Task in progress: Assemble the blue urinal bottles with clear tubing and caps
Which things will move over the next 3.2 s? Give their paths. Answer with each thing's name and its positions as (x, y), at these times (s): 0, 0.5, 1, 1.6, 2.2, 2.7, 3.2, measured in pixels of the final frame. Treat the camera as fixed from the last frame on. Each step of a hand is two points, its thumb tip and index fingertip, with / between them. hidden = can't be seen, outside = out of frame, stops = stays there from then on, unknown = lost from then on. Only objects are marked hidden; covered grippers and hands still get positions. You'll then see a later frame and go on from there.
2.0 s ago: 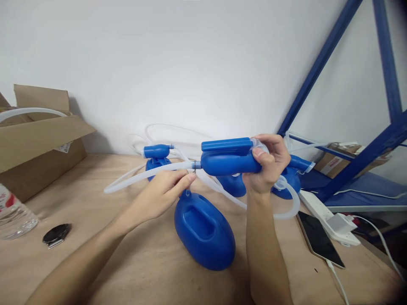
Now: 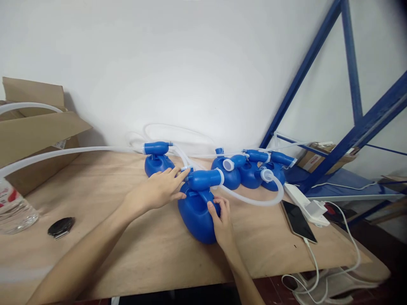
blue urinal bottle: (199, 216) (194, 215) (189, 224) (169, 212) (134, 200) (131, 183) (135, 176)
blue funnel receiver with handle: (205, 179) (200, 179) (196, 187) (173, 176) (129, 161) (130, 156) (133, 149)
clear corrugated tube: (45, 156) (29, 165) (39, 161) (19, 184) (17, 195) (45, 235) (33, 202)
blue urinal bottle: (158, 165) (158, 165) (160, 165) (146, 145) (171, 159) (168, 171) (165, 162)
blue funnel receiver with handle: (156, 148) (156, 148) (157, 147) (134, 107) (174, 131) (158, 149) (159, 147)
translucent white lid: (221, 177) (218, 179) (216, 189) (191, 177) (165, 163) (146, 153) (145, 148)
left hand: (184, 193)/(190, 173) (172, 150)/(168, 163) (174, 169)/(171, 161) (152, 138)/(151, 126) (183, 151)/(181, 145) (175, 165)/(172, 158) (147, 151)/(136, 152)
right hand: (211, 201)/(211, 204) (202, 203)/(205, 205) (194, 223)/(202, 216) (165, 226)/(177, 197) (118, 213)/(143, 181) (130, 206)/(137, 181) (139, 194)/(136, 178)

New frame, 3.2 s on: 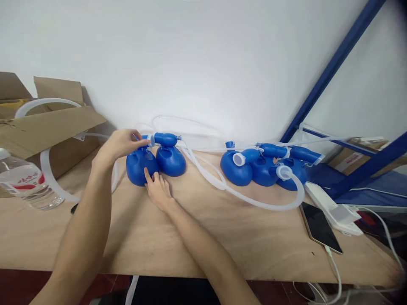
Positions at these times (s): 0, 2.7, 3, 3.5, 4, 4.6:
blue urinal bottle: (141, 166) (192, 197) stops
blue funnel receiver with handle: (140, 141) (181, 165) (191, 165) (197, 159) (215, 156) (203, 133)
clear corrugated tube: (54, 185) (31, 188) (6, 142) (17, 139) (44, 147) (52, 144)
translucent white lid: (151, 140) hidden hidden hidden hidden (226, 127)
left hand: (153, 143)/(144, 144) (167, 161)/(165, 163) (180, 156)/(177, 163) (182, 154)/(172, 163) (183, 153)/(176, 162) (179, 135)/(179, 142)

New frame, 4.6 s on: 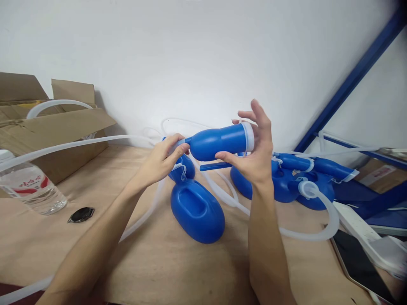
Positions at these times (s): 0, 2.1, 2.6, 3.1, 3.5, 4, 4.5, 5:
blue funnel receiver with handle: (219, 141) (192, 169) (201, 176) (212, 184) (190, 206) (194, 205) stops
clear corrugated tube: (38, 153) hidden (229, 220) (114, 285) (83, 303) outside stops
translucent white lid: (249, 136) (207, 150) (218, 155) (232, 162) (203, 191) (207, 186) stops
right hand: (213, 150)/(237, 104) (195, 158)/(195, 151) unknown

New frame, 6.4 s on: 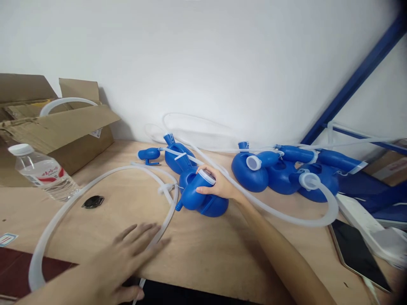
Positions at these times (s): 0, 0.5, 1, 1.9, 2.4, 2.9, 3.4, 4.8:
blue funnel receiver with handle: (195, 191) (207, 192) (206, 194) (222, 205) (208, 191) (188, 194) (179, 162) (180, 169)
clear corrugated tube: hidden (48, 248) (73, 244) (116, 237) stops
translucent white lid: (207, 175) (217, 175) (218, 177) (224, 180) (220, 174) (180, 176) (157, 142) (161, 157)
white plastic ring: hidden hidden (185, 158) (172, 164) (143, 169) stops
right hand: (195, 191)/(197, 174) (209, 191)/(205, 175) (208, 193)/(205, 175) (228, 202)/(211, 183) (214, 192)/(209, 170) (174, 200)/(182, 150) (180, 182)/(191, 137) (181, 181)/(174, 160)

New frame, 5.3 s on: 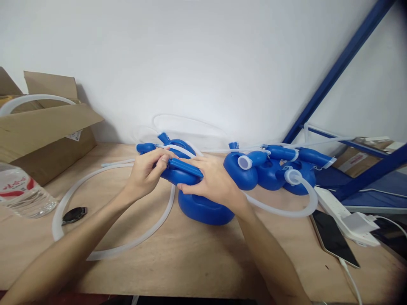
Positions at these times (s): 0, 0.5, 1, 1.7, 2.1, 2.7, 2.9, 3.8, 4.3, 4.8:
blue urinal bottle: (206, 205) (206, 205) (206, 205) (206, 205) (206, 205) (206, 205) (206, 205) (206, 200) (192, 205) hidden
blue funnel receiver with handle: (181, 172) (189, 169) (181, 167) (186, 158) (185, 158) (192, 173) (181, 171) (143, 166) (174, 176) (173, 182)
translucent white lid: (163, 161) (167, 158) (156, 146) (143, 151) (123, 171) stops
left hand: (168, 154)/(177, 162) (173, 161)/(181, 153) (166, 150)/(167, 141) (148, 138)/(153, 145) (153, 158)/(152, 158) (146, 175)/(137, 170) (158, 174)/(163, 165) (151, 146)/(146, 148) (177, 153)/(162, 161) (183, 159)/(184, 163)
right hand: (179, 184)/(172, 160) (185, 179)/(181, 166) (179, 178)/(179, 163) (182, 175)/(184, 148) (184, 171)/(184, 148) (193, 186)/(183, 156) (180, 184)/(176, 153) (199, 202)/(187, 176) (197, 209)/(175, 166) unknown

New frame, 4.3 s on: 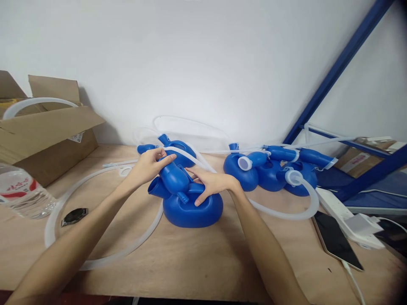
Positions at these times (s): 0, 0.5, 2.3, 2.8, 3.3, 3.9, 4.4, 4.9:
blue urinal bottle: (192, 206) hidden hidden (116, 149) stops
blue funnel receiver with handle: (174, 177) (174, 182) hidden (102, 133) stops
blue urinal bottle: (181, 152) (181, 152) (181, 152) (181, 152) (181, 152) (181, 152) (182, 150) (192, 164)
blue funnel receiver with handle: (146, 149) (146, 149) (146, 149) (146, 149) (151, 157) (163, 162) (161, 159) (155, 156)
clear corrugated tube with cap: (277, 213) (277, 213) (278, 181) (251, 201) (247, 164) (266, 208) (247, 192) (247, 192)
left hand: (177, 154)/(162, 163) (183, 160)/(184, 164) unknown

